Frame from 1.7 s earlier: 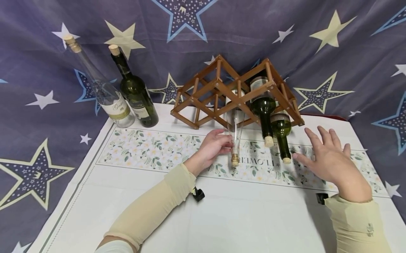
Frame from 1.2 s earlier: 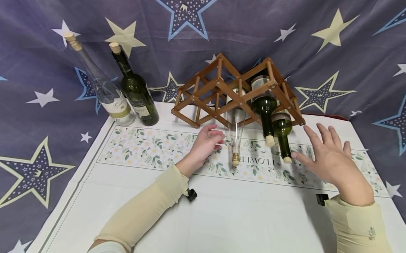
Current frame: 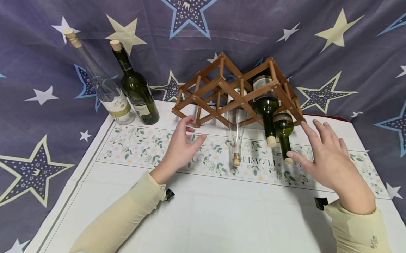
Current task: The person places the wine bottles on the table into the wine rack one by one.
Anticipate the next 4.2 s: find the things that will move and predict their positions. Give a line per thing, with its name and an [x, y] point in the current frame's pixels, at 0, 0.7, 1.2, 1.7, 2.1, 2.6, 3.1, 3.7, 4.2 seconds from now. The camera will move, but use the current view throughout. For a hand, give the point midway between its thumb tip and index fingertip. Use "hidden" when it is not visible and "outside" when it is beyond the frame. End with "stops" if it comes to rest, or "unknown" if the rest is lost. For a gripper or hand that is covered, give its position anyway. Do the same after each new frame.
left hand: [195, 125] [175, 117] [155, 107] [137, 97] [132, 93] [132, 92] [134, 93] stops

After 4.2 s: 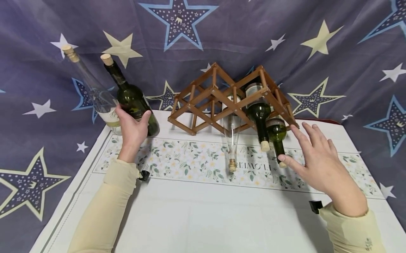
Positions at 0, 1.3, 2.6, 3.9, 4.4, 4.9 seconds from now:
dark green wine bottle: [133, 100] [136, 98] [175, 110] [200, 125] [202, 126] [207, 123]
left hand: [131, 105] [141, 106] [181, 117] [205, 129] [211, 129] [213, 130]
right hand: [281, 139] [275, 135] [241, 136] [228, 142] [231, 140] [238, 136]

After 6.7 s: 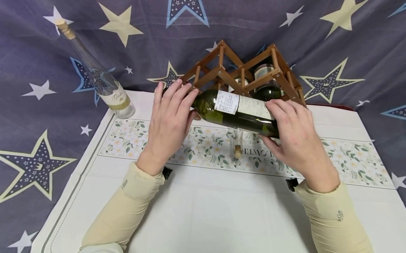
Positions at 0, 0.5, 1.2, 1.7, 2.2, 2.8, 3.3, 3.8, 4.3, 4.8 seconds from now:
dark green wine bottle: [221, 110] [221, 111] [211, 117] [205, 119] [197, 120] [191, 119] stops
left hand: [191, 99] [193, 103] [181, 111] [173, 116] [166, 120] [161, 126] [158, 129] [159, 132] [162, 136] [164, 139]
right hand: [258, 120] [258, 120] [252, 123] [253, 122] [259, 121] [274, 121] [287, 123] [297, 128] [301, 129] [303, 129]

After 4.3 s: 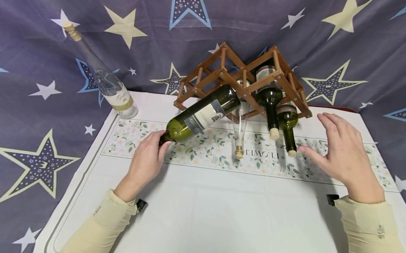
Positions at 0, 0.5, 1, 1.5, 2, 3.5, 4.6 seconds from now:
dark green wine bottle: [189, 122] [190, 122] [193, 122] [197, 124] [201, 124] [209, 121] [215, 120]
left hand: [164, 136] [166, 139] [171, 142] [177, 151] [182, 154] [194, 156] [203, 156]

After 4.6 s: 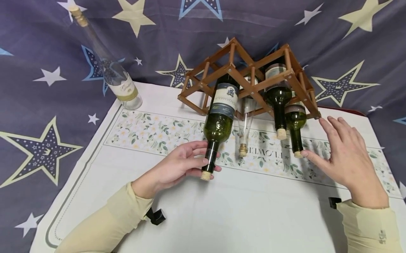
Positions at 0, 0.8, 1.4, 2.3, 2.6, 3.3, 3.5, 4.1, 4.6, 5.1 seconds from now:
dark green wine bottle: [221, 116] [224, 112] [226, 104] [226, 96] [226, 94] [227, 90] [227, 89] [227, 85] stops
left hand: [207, 152] [211, 148] [215, 139] [217, 128] [217, 125] [218, 119] [218, 117] [219, 112] [219, 108] [220, 107]

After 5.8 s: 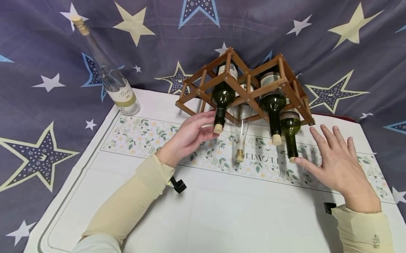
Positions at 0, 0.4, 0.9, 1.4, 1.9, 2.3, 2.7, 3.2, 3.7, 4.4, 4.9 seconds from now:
left hand: [210, 115] [199, 115] [179, 112] [160, 106] [134, 96] [116, 89] [109, 85] [112, 82] [114, 82] [115, 80] [119, 84]

